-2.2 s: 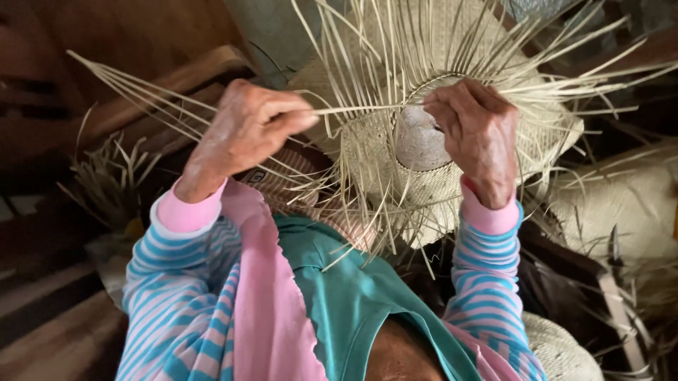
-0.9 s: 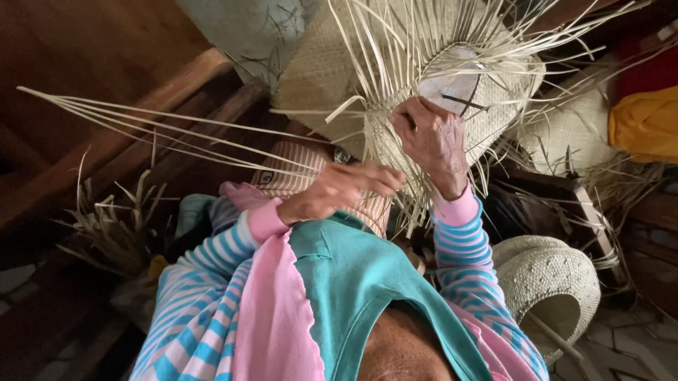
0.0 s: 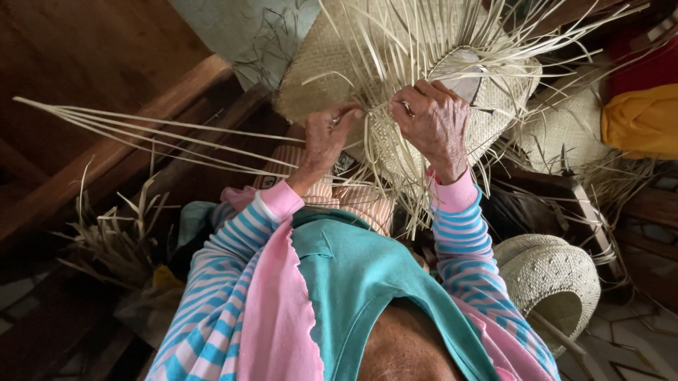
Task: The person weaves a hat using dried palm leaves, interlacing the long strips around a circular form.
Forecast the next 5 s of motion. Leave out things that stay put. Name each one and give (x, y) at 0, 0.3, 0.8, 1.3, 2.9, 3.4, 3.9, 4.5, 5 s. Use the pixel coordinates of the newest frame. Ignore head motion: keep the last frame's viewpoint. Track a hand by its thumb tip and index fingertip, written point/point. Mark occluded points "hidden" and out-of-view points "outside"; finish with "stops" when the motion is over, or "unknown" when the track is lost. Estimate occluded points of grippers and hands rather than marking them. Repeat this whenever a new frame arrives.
unfinished woven palm hat on round form: (445, 95) (446, 98) (440, 110) (456, 100) (475, 111) (469, 108) (476, 115) stops
left hand: (361, 113)/(362, 109) (365, 111)/(367, 111) (366, 112)/(369, 118) (372, 114)/(373, 120) (409, 104)/(400, 108) (382, 100)/(383, 93) (407, 94)/(407, 103) (401, 107)/(399, 90) (405, 104)/(398, 76)
right hand: (396, 101)/(400, 106) (394, 101)/(398, 105) (542, 62)/(540, 83) (447, 94)/(446, 96) (415, 72)/(414, 73) (431, 74)/(431, 82) (435, 86)/(433, 97) (429, 79)/(435, 87) (446, 60)/(447, 74)

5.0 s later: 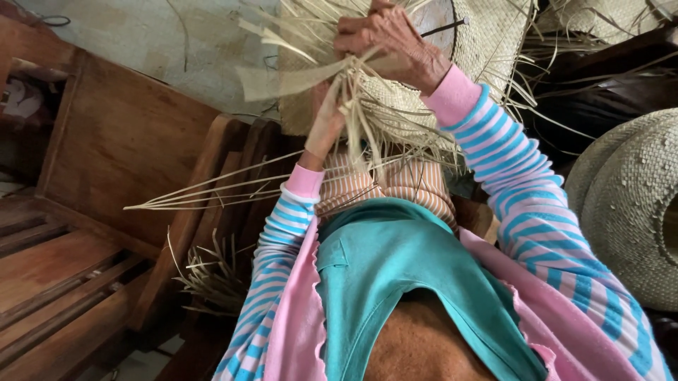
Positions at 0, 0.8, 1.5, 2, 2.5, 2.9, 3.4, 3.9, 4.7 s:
left hand: (356, 89)/(338, 70) (362, 68)/(359, 59) (356, 70)/(359, 71) (364, 58)/(366, 69) (362, 53)/(363, 63) (342, 53)/(348, 54) (360, 49)/(362, 58) (344, 55)/(354, 46) (359, 45)/(360, 49)
right hand: (338, 41)/(350, 50) (340, 55)/(357, 42) (350, 46)/(370, 38) (362, 29)/(372, 43) (367, 40)/(369, 35) (349, 32)/(364, 18) (363, 19)/(367, 22) (371, 24)/(373, 27) (354, 11)/(365, 10)

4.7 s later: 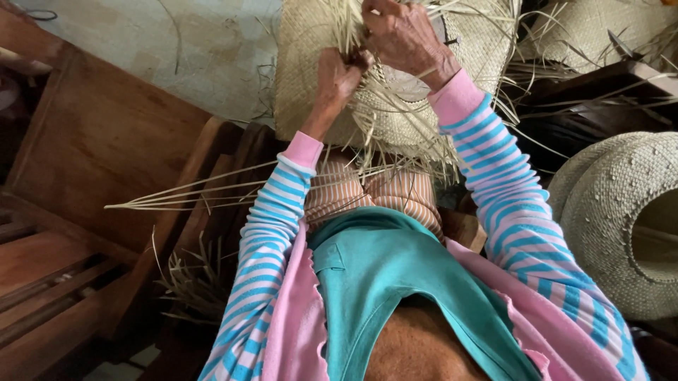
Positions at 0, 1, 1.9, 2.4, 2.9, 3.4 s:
unfinished woven palm hat on round form: (408, 72) (413, 66) (428, 70) (432, 63) (433, 63) (426, 70)
left hand: (360, 57)/(361, 62) (361, 59)/(353, 71) (382, 45)/(366, 69) (386, 45)/(368, 68) (396, 48)/(375, 60) (347, 63)/(371, 59)
right hand: (359, 25)/(369, 25) (388, 27)/(378, 32) (427, 26)/(407, 24) (406, 52)/(404, 43) (385, 67)/(422, 71) (455, 85)/(460, 100)

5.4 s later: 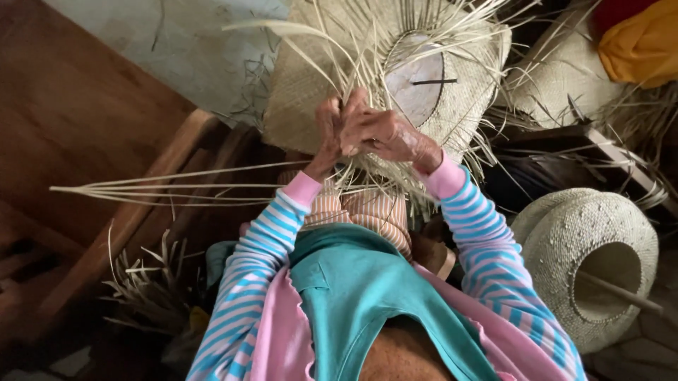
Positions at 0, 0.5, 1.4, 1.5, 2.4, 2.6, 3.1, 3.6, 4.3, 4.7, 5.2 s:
left hand: (348, 85)/(342, 101) (353, 127)/(342, 126) (342, 131)/(344, 134) (347, 133)/(348, 135) (348, 104)/(353, 113) (348, 105)/(352, 112) (352, 104)/(354, 114) (352, 106)/(353, 112) (347, 108)/(353, 108) (347, 108)/(355, 109) (348, 119)/(342, 88)
right hand: (352, 148)/(344, 147) (353, 124)/(352, 121) (369, 103)/(372, 108) (366, 98)/(371, 106) unknown

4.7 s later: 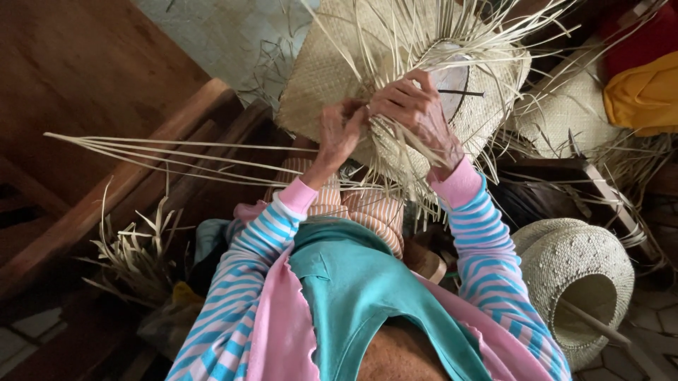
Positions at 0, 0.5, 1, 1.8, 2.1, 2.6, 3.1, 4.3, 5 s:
left hand: (364, 107)/(370, 110) (363, 118)/(361, 86) (370, 99)/(373, 103) (377, 95)/(381, 97) (374, 91)/(378, 102) (377, 86)/(379, 83) (379, 83)/(380, 88) (382, 70)/(380, 81) (386, 71)/(379, 82)
right hand: (388, 98)/(394, 103) (367, 85)/(368, 85) (383, 85)/(382, 80) (391, 69)/(390, 76) (390, 82)/(391, 83) (385, 72)/(392, 70) (393, 56)/(396, 53) (392, 65)/(393, 69) (420, 55)/(412, 51)

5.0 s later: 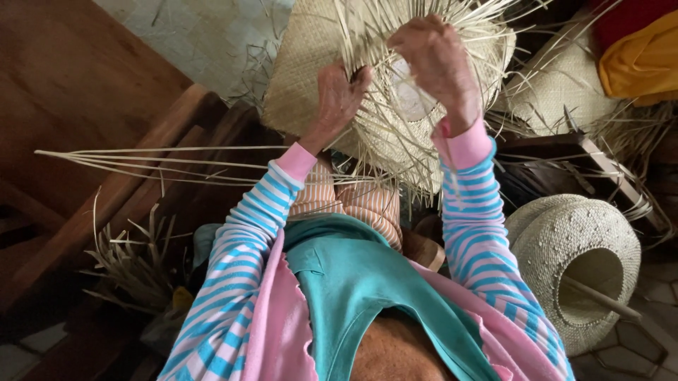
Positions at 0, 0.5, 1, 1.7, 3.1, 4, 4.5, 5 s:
unfinished woven palm hat on round form: (420, 85) (415, 82) (420, 82) (418, 81) (446, 93) (441, 88) (421, 84) (415, 65)
left hand: (367, 65)/(362, 77) (363, 65)/(361, 78) (368, 62)/(363, 81) (362, 70)/(365, 81) (386, 66)/(383, 72) (380, 60)/(367, 79) (377, 56)/(366, 73) (348, 60)/(338, 81)
right hand: (399, 46)/(390, 43) (389, 66)/(383, 63) (413, 62)/(410, 70) (372, 59)/(376, 61) (455, 152)/(453, 157) (478, 183)/(472, 184) (473, 217)/(469, 194) (429, 37)/(409, 42)

